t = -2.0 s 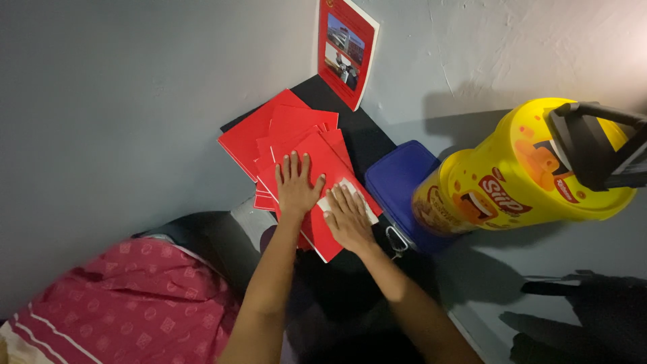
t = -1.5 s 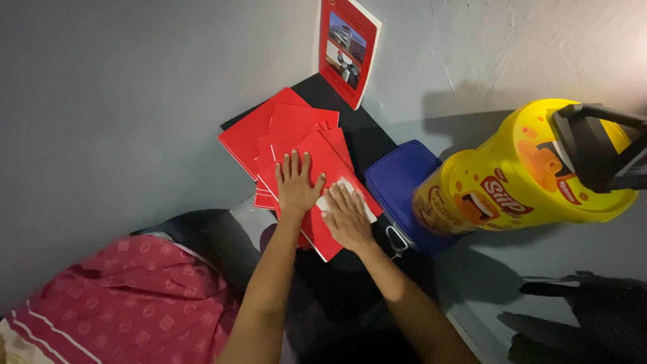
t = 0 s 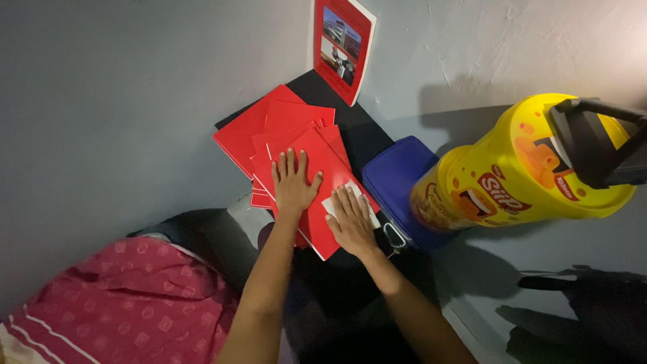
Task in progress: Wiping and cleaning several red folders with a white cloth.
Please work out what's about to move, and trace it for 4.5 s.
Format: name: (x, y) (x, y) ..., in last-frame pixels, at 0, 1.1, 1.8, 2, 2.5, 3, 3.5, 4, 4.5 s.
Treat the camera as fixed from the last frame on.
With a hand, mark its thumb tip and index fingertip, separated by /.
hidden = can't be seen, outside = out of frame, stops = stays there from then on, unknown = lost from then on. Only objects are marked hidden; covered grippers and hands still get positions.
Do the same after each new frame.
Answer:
white cloth: (351, 207) (340, 213) (344, 210) (349, 204) (348, 208) (347, 202) (348, 200) (349, 195) (344, 195)
right hand: (328, 216)/(336, 190) (317, 225)/(324, 197) (322, 222)/(329, 195) (328, 213)/(335, 187) (326, 218)/(334, 191) (323, 212)/(331, 185) (325, 210)/(333, 183) (325, 203)/(334, 178) (320, 206)/(327, 179)

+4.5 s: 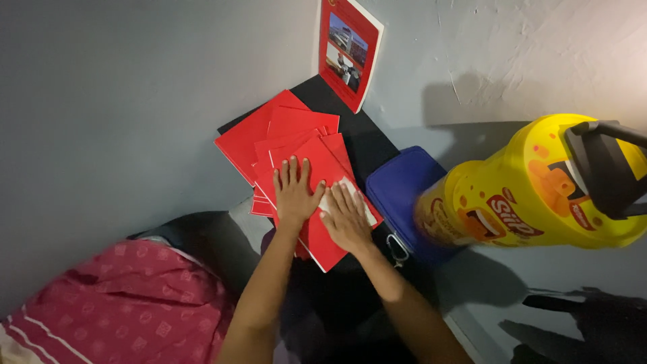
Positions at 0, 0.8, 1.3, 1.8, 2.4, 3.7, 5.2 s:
white cloth: (348, 203) (346, 216) (350, 202) (349, 200) (342, 206) (351, 222) (338, 195)
right hand: (323, 214)/(330, 187) (322, 227)/(331, 200) (326, 207)/(337, 182) (326, 207)/(334, 181) (318, 217)/(325, 190) (336, 234)/(341, 210) (326, 208)/(332, 182)

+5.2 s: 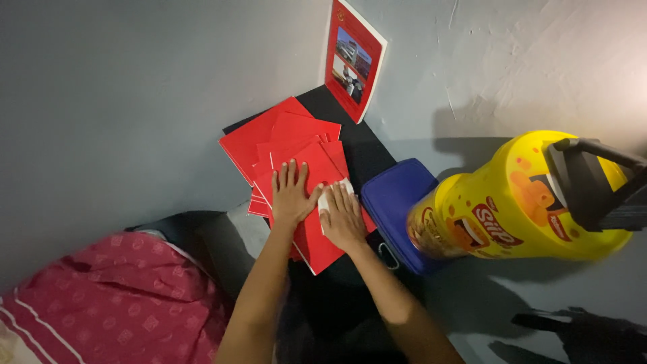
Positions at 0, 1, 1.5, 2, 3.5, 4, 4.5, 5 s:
white cloth: (336, 199) (329, 189) (320, 186) (284, 206) (293, 224) (305, 257) (314, 251) (326, 231)
red booklet folder: (315, 206) (315, 206) (315, 206) (317, 209) (327, 234) (341, 216) (326, 182) (309, 180)
left hand: (322, 186)/(303, 163) (322, 189)/(316, 163) (318, 191)/(314, 168) (289, 211)/(267, 196) (283, 221)/(294, 213) (305, 256)/(309, 243) (313, 254)/(307, 236) (337, 240)/(323, 224)
right hand: (323, 212)/(331, 187) (329, 205)/(337, 184) (328, 205)/(342, 182) (326, 208)/(347, 186) (370, 226)/(364, 207) (379, 211)/(376, 198) (297, 267)/(314, 224) (317, 219)/(322, 217)

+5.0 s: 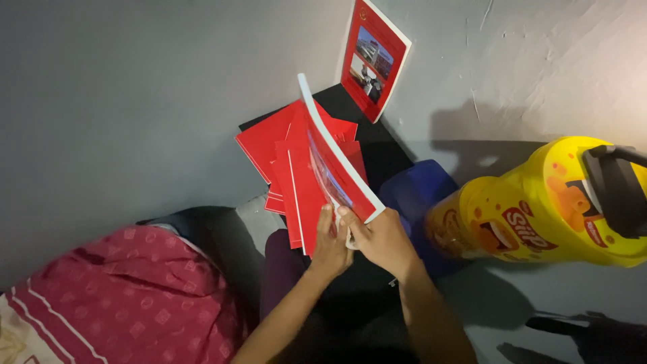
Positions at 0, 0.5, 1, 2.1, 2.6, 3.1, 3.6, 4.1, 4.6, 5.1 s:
white cloth: (344, 224) (326, 182) (326, 180) (322, 183) (323, 184) (322, 180) (326, 179) (337, 206) (347, 231) (354, 208)
red booklet folder: (337, 172) (389, 97) (391, 63) (375, 61) stops
red booklet folder: (308, 197) (308, 197) (308, 197) (308, 197) (308, 197) (308, 197) (308, 197) (362, 206) (359, 220) (348, 222)
left hand: (353, 234)/(343, 217) (322, 188)/(316, 167) (322, 185)/(319, 167) (319, 187)/(316, 171) (320, 189)/(318, 172) (319, 186)/(315, 169) (328, 187)/(307, 158) (316, 180)/(304, 160) (328, 199)/(320, 164) (338, 188)/(321, 166)
right hand: (343, 211)/(345, 209) (391, 134)/(396, 125) (392, 88)/(394, 80) (361, 113)/(392, 112) (361, 109)/(390, 110) (351, 124)/(363, 115) (328, 188)/(330, 183) (338, 203)/(347, 185) (337, 240)/(347, 216) (347, 215)/(352, 193)

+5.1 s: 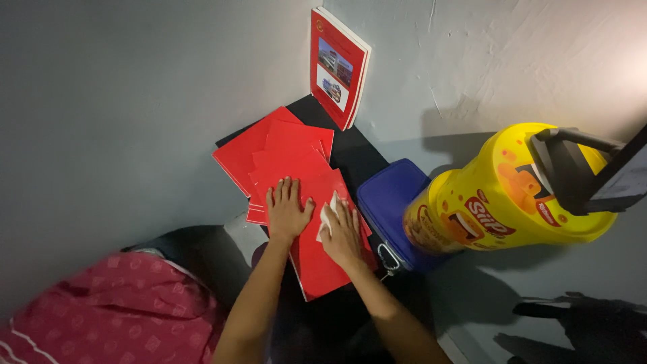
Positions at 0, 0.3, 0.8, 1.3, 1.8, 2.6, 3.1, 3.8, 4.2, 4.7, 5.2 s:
white cloth: (330, 218) (316, 236) (330, 232) (329, 236) (333, 251) (331, 250) (314, 263) (311, 258) (339, 243) (349, 254) (340, 244)
right hand: (323, 226)/(327, 203) (309, 250)/(313, 221) (323, 243)/(328, 216) (321, 250)/(326, 220) (325, 263)/(333, 234) (321, 263)/(331, 234) (307, 281)/(306, 256) (304, 273)/(307, 245) (328, 253)/(337, 227) (339, 265)/(346, 240) (328, 254)/(339, 229)

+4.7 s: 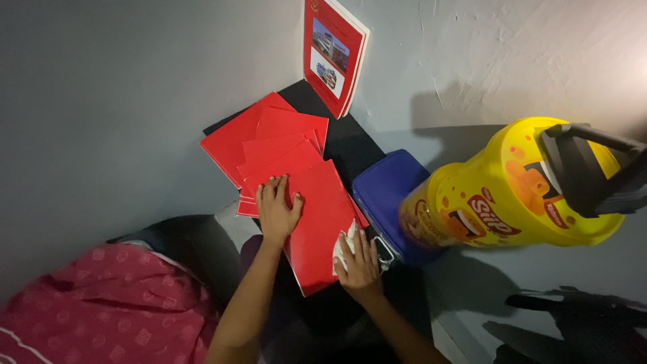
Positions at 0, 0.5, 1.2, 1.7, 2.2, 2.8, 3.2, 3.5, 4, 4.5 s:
white cloth: (346, 248) (336, 237) (330, 232) (331, 234) (327, 220) (321, 207) stops
silver carabiner with key: (383, 253) (383, 253) (383, 253) (383, 253) (383, 253) (380, 243) (385, 251) (381, 262) (374, 269) (379, 192)
left hand: (299, 194)/(284, 174) (299, 193)/(284, 173) (297, 193)/(282, 174) (297, 192)/(283, 173) (313, 199)/(291, 171) (308, 198)/(299, 176) stops
right hand: (336, 258)/(343, 233) (324, 247)/(335, 222) (319, 244)/(326, 217) (319, 248)/(328, 220) (315, 233)/(323, 205) (369, 264)/(374, 246) (381, 273)/(383, 252) (378, 275)/(384, 264) (369, 277)/(379, 276) (376, 205)/(382, 197)

